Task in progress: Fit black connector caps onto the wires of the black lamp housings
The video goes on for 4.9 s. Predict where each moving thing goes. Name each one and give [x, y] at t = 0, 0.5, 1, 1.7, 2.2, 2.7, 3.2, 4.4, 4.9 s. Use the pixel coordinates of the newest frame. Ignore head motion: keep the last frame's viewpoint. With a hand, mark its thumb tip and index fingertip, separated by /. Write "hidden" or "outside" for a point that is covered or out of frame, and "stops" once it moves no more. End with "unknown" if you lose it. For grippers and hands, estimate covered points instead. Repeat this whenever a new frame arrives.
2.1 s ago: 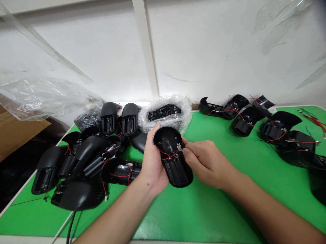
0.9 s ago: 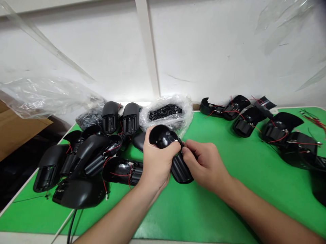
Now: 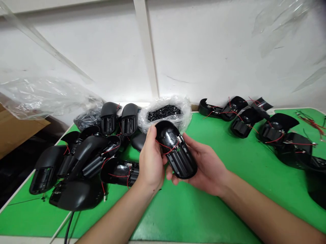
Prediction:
black lamp housing with wires: [176, 150] [180, 149] [180, 151] [180, 150] [186, 150] [188, 137] [205, 119] [207, 121] [203, 126]
left hand: [157, 124]/[176, 137] [159, 126]/[173, 123] stops
right hand: [181, 137]/[166, 153] [184, 132]/[171, 153] [183, 134]/[172, 153] [185, 131]/[172, 156] [184, 135]/[174, 166] [190, 128]/[174, 141] [198, 123]/[207, 112] [200, 124]/[213, 119] [210, 116]/[209, 111]

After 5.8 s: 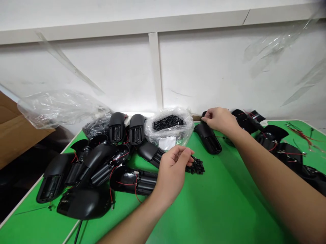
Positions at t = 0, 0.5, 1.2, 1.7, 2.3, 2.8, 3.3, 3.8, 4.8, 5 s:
black lamp housing with wires: [209, 117] [226, 117] [208, 117] [172, 141] [180, 146] [167, 141] stops
left hand: [190, 148]/[194, 155] [190, 148]/[193, 155] [193, 157]/[171, 131] [169, 133]/[186, 134] [174, 135]/[190, 148] [177, 141]/[175, 143] [176, 142]/[174, 145] [178, 142]/[177, 145] [178, 142]/[173, 144] [177, 141]/[172, 141]
right hand: [204, 120]/[206, 122] [224, 103]/[224, 105] [235, 105]/[238, 117] [205, 128]/[200, 126] [190, 142]/[183, 125] [192, 143]/[187, 144] [188, 157]/[188, 159] [181, 165]/[181, 162] [183, 144]/[184, 145] [183, 145]/[184, 143]

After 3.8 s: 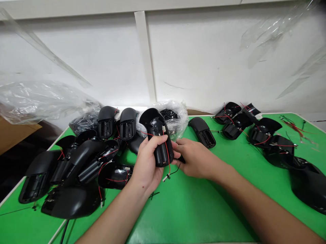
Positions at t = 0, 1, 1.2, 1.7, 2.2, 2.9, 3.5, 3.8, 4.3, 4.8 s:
black lamp housing with wires: [158, 137] [158, 137] [157, 137] [160, 137] [160, 138] [164, 139] stops
left hand: [169, 137]/[168, 140] [169, 137]/[165, 138] [168, 136]/[163, 136] [173, 139]/[168, 135] [173, 137]/[164, 133] [177, 140]/[167, 134] [172, 132]/[167, 133] [173, 133]/[168, 134] stops
right hand: [174, 160]/[174, 158] [175, 139]/[176, 140] [175, 139]/[176, 137] [173, 141]/[175, 138] [175, 140]/[179, 133] [175, 140]/[175, 132] [176, 137]/[175, 131] [175, 138]/[175, 133] stops

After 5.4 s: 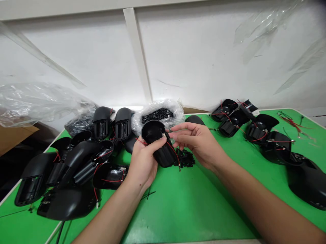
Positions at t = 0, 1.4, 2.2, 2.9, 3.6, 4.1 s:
black lamp housing with wires: [159, 143] [159, 155] [162, 160] [162, 159] [159, 162] [162, 155]
left hand: [169, 135]/[166, 131] [148, 125]/[161, 132] [153, 128]/[165, 138] [149, 124]/[166, 132] [147, 127]/[167, 134] [137, 119]/[166, 128]
right hand: [171, 138]/[172, 132] [169, 153]/[180, 160] [171, 159]/[182, 169] [172, 157]/[184, 167] [171, 161]/[182, 170] [172, 154]/[184, 161]

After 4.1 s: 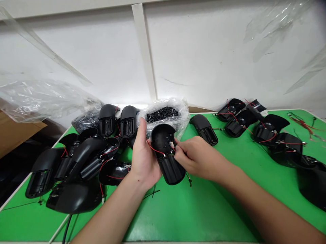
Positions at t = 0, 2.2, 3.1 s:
black lamp housing with wires: [168, 153] [194, 178] [173, 164]
left hand: [143, 117]/[172, 127] [192, 194]/[201, 181] [187, 152]/[181, 143]
right hand: [177, 152]/[190, 160] [168, 158]/[193, 166] [183, 132]/[170, 124]

